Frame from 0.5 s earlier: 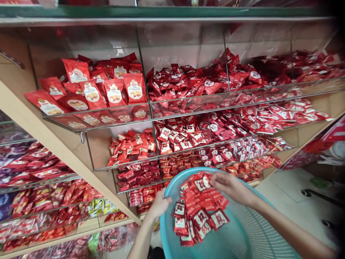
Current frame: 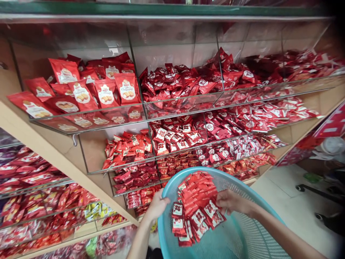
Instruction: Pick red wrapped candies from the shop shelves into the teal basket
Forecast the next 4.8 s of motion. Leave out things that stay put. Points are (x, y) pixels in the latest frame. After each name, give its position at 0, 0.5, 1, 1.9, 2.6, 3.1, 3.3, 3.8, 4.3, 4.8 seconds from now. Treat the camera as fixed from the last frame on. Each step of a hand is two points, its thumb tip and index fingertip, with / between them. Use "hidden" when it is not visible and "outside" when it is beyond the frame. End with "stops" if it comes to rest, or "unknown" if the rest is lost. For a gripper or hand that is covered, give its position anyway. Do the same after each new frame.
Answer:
teal plastic basket: (224, 222) (217, 216) (210, 210) (213, 215) (224, 221) (220, 216) (219, 216) (215, 210) (211, 208) (214, 209)
red and white wrapped candy: (161, 134) (161, 134) (161, 134) (164, 134) (197, 217) (195, 214) (195, 215) hidden hidden hidden
right hand: (217, 204)/(221, 207) (214, 187)/(220, 196) (165, 137)/(164, 126) (165, 135)/(166, 131) (197, 214)/(199, 214) (197, 210)/(201, 210) (196, 212)/(199, 210) (199, 197)/(204, 202) (172, 154)/(171, 152) (164, 150)/(167, 157)

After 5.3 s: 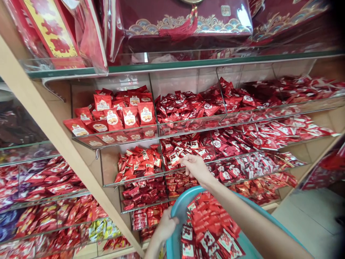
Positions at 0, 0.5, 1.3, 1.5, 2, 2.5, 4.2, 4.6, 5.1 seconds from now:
teal plastic basket: (229, 237) (240, 253) (236, 244) (235, 242) (232, 241) (234, 241) (244, 255) (245, 255) (238, 246)
red and white wrapped candy: (184, 159) (212, 202) (225, 235) hidden hidden hidden hidden hidden hidden
red and white wrapped candy: hidden hidden hidden hidden (168, 159) (168, 160) hidden (216, 232) (217, 231)
right hand: (181, 160)/(182, 165) (220, 204)/(225, 210) unknown

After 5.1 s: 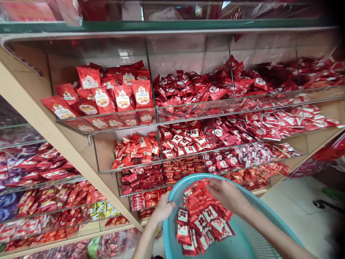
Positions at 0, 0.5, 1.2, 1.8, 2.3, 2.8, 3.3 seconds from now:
teal plastic basket: (229, 227) (222, 226) (221, 227) (237, 239) (237, 237) (237, 236) (233, 228)
red and white wrapped candy: (177, 139) (177, 140) (177, 142) (227, 204) (244, 231) (244, 229) (243, 228)
right hand: (208, 186)/(213, 193) (180, 137)/(184, 145) (180, 138)/(181, 143) (227, 196)/(237, 206) (246, 223)/(254, 231) unknown

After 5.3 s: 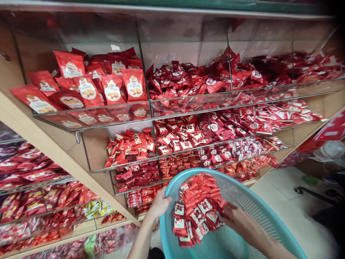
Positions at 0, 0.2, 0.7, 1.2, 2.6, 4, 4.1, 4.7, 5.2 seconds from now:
teal plastic basket: (229, 224) (224, 220) (223, 218) (231, 227) stops
red and white wrapped candy: (222, 209) (229, 214) (231, 214) (230, 213) hidden hidden hidden hidden hidden
red and white wrapped candy: hidden (193, 138) (195, 137) (199, 135) (229, 203) (229, 205) (228, 204) hidden hidden
red and white wrapped candy: hidden hidden hidden hidden hidden (190, 133) (193, 134) (201, 208) (198, 215)
right hand: (223, 215)/(223, 216) (218, 189)/(220, 194) (192, 140)/(197, 131) (198, 139)/(202, 132) (237, 205)/(227, 196) (189, 132)/(196, 123) (193, 134)/(198, 126) (208, 214)/(204, 207) (204, 217)/(197, 213)

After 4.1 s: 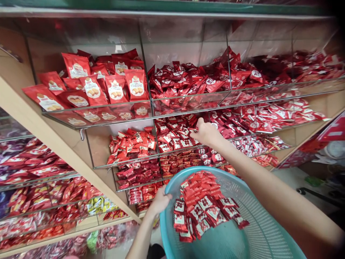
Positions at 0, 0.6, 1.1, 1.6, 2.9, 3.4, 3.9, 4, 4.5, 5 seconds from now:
teal plastic basket: (229, 223) (229, 223) (229, 222) (229, 221) (223, 214) (225, 216) (231, 225) (230, 226) (226, 225) (224, 222)
red and white wrapped candy: (193, 132) (201, 204) (197, 211) (197, 210) hidden hidden hidden hidden hidden hidden
red and white wrapped candy: hidden hidden hidden hidden (194, 137) (196, 137) (198, 135) (201, 137) (231, 198) (230, 200)
right hand: (193, 133)/(199, 125) (207, 211)/(204, 204) (203, 214)/(196, 209) (201, 215)/(197, 207) (197, 141)/(190, 135) (199, 142)/(196, 137) (199, 139)/(200, 137) (204, 141)/(205, 140) (230, 191)/(233, 196) (230, 193)/(230, 194)

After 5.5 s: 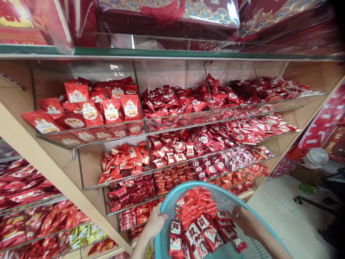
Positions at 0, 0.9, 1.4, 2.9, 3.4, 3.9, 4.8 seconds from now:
teal plastic basket: (221, 233) (213, 225) (230, 242) (229, 244) (226, 242) (222, 238) (227, 244)
red and white wrapped candy: hidden (178, 147) (185, 149) (191, 233) stops
red and white wrapped candy: hidden hidden hidden hidden hidden (171, 149) (205, 213)
right hand: (231, 212)/(234, 216) (176, 149)/(178, 144) (184, 153)/(185, 146) (197, 242)/(191, 232) (179, 180)/(180, 179) (168, 156)/(168, 149) (209, 221)/(199, 211)

